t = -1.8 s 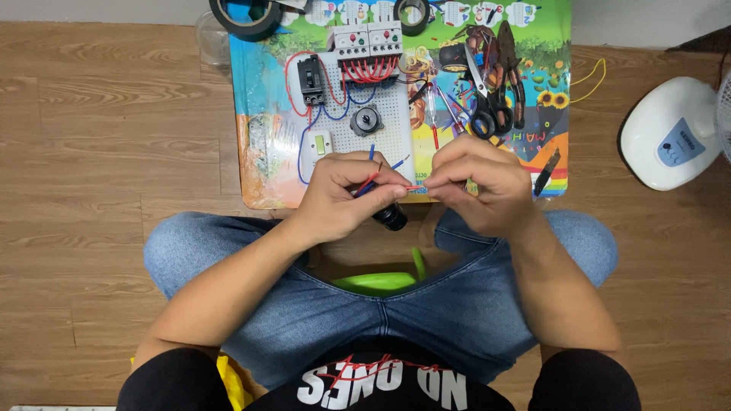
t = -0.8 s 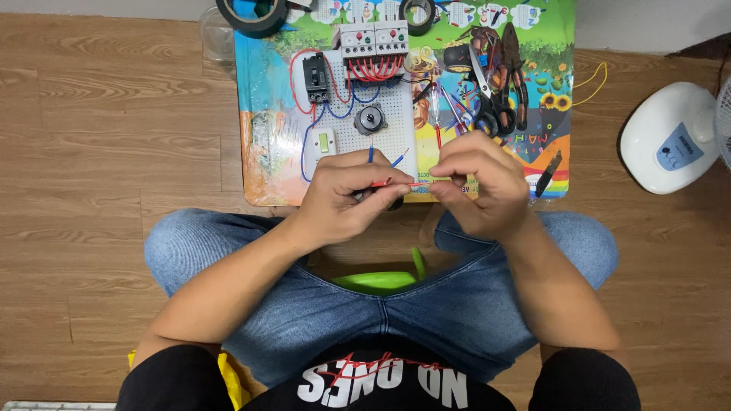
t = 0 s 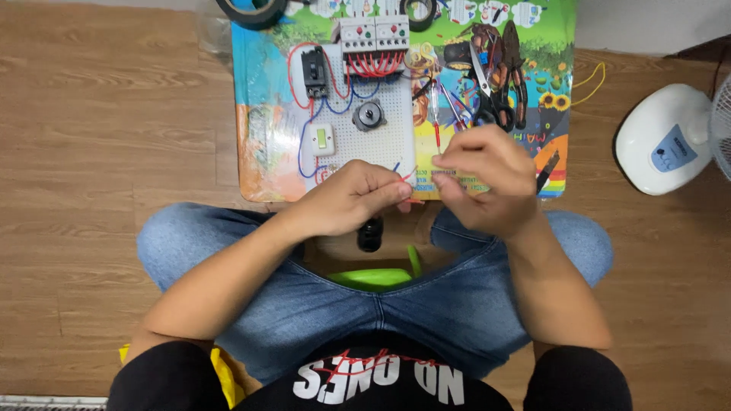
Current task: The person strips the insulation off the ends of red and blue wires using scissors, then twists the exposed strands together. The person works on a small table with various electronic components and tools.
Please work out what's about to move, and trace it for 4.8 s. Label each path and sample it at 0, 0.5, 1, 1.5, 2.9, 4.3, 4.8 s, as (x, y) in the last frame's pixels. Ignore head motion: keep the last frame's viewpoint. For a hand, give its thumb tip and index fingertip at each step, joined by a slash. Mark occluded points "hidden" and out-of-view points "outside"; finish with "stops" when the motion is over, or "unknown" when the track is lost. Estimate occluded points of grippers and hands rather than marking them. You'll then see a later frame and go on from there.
black lamp socket with red and blue wires: (369, 233) (371, 227) (371, 179) (369, 217) (382, 171) (362, 170) (383, 205)
left hand: (402, 187)/(403, 216) (401, 183)/(405, 198) (397, 176)/(402, 176) (396, 184)/(400, 182) (392, 184)/(402, 183) (389, 164)/(392, 168) (401, 174)/(402, 177)
right hand: (431, 169)/(432, 158) (419, 183)/(418, 187) (418, 178)/(415, 174) (416, 182)/(414, 184) (412, 164)/(412, 174) (426, 161)/(431, 145) (418, 168)/(416, 163)

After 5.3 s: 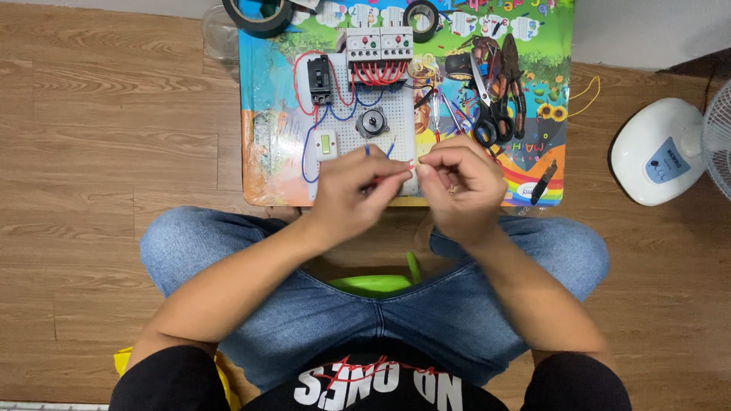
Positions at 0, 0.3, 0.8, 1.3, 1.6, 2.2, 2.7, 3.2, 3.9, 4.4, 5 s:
black lamp socket with red and blue wires: (375, 186) (394, 213) (379, 204) (391, 208) (396, 208) (395, 182) (412, 185) (411, 182) (409, 176) (417, 169) (424, 172)
white lamp socket with red and blue wires: hidden hidden hidden hidden hidden (365, 199) (365, 200) (374, 205) (383, 186) (379, 194) (379, 184)
left hand: (404, 173)/(409, 170) (412, 192)/(414, 189) (411, 200)/(418, 202) (412, 191)/(414, 192) (413, 189)/(417, 187) (383, 147)/(392, 127) (375, 156)/(353, 108) (387, 151)/(395, 142) (395, 147)/(386, 137) (389, 143)/(384, 134) (395, 149)/(385, 140)
right hand: (424, 159)/(422, 162) (420, 186)/(422, 182) (424, 189)/(422, 192) (420, 182)/(423, 180) (421, 175)/(418, 181) (369, 190)/(382, 166) (402, 160)/(402, 160) (417, 152)/(419, 148) (414, 153)/(417, 150) (392, 152)/(402, 144) (401, 152)/(401, 155)

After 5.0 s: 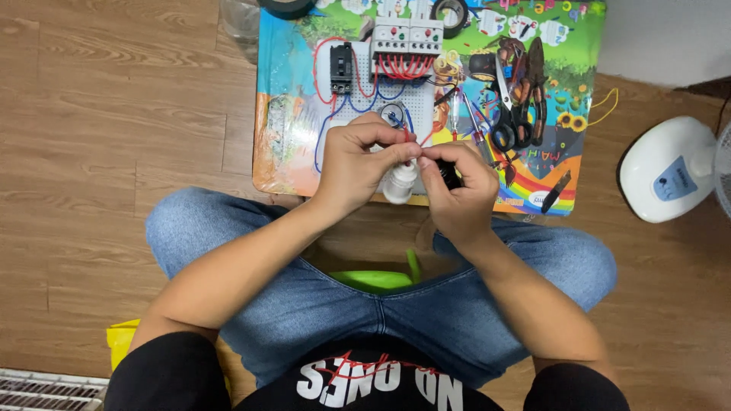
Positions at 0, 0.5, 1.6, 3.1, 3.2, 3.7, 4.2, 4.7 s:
black lamp socket with red and blue wires: (448, 175) (430, 193) (433, 191) hidden hidden (445, 135) (443, 134) hidden
left hand: (420, 148)/(409, 137) (423, 159)/(417, 151) (428, 163)/(423, 156) (383, 164)/(393, 164) (379, 161)/(387, 162) (381, 162)/(384, 164) (381, 166)/(382, 164) (380, 172)/(379, 171)
right hand: (426, 152)/(427, 154) (430, 157)/(428, 141) (431, 142)/(438, 133) (403, 158)/(406, 162) (398, 163)/(400, 161) (390, 167)/(390, 163) (397, 161)/(403, 165) (387, 167)/(391, 167)

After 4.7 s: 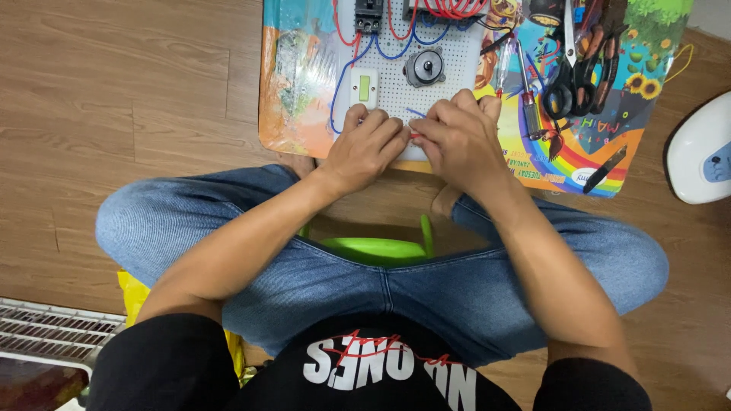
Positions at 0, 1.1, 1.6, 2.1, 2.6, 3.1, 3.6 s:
left hand: (404, 140)/(403, 137) (402, 139)/(403, 138) (402, 139)/(404, 137) (399, 136)/(401, 135) (398, 131)/(407, 115) (390, 136)/(388, 134) (390, 127)/(382, 138)
right hand: (413, 132)/(418, 133) (414, 126)/(418, 136) (420, 123)/(421, 134) (409, 132)/(408, 129) (407, 128)/(409, 128) (403, 129)/(406, 128) (401, 126)/(403, 129)

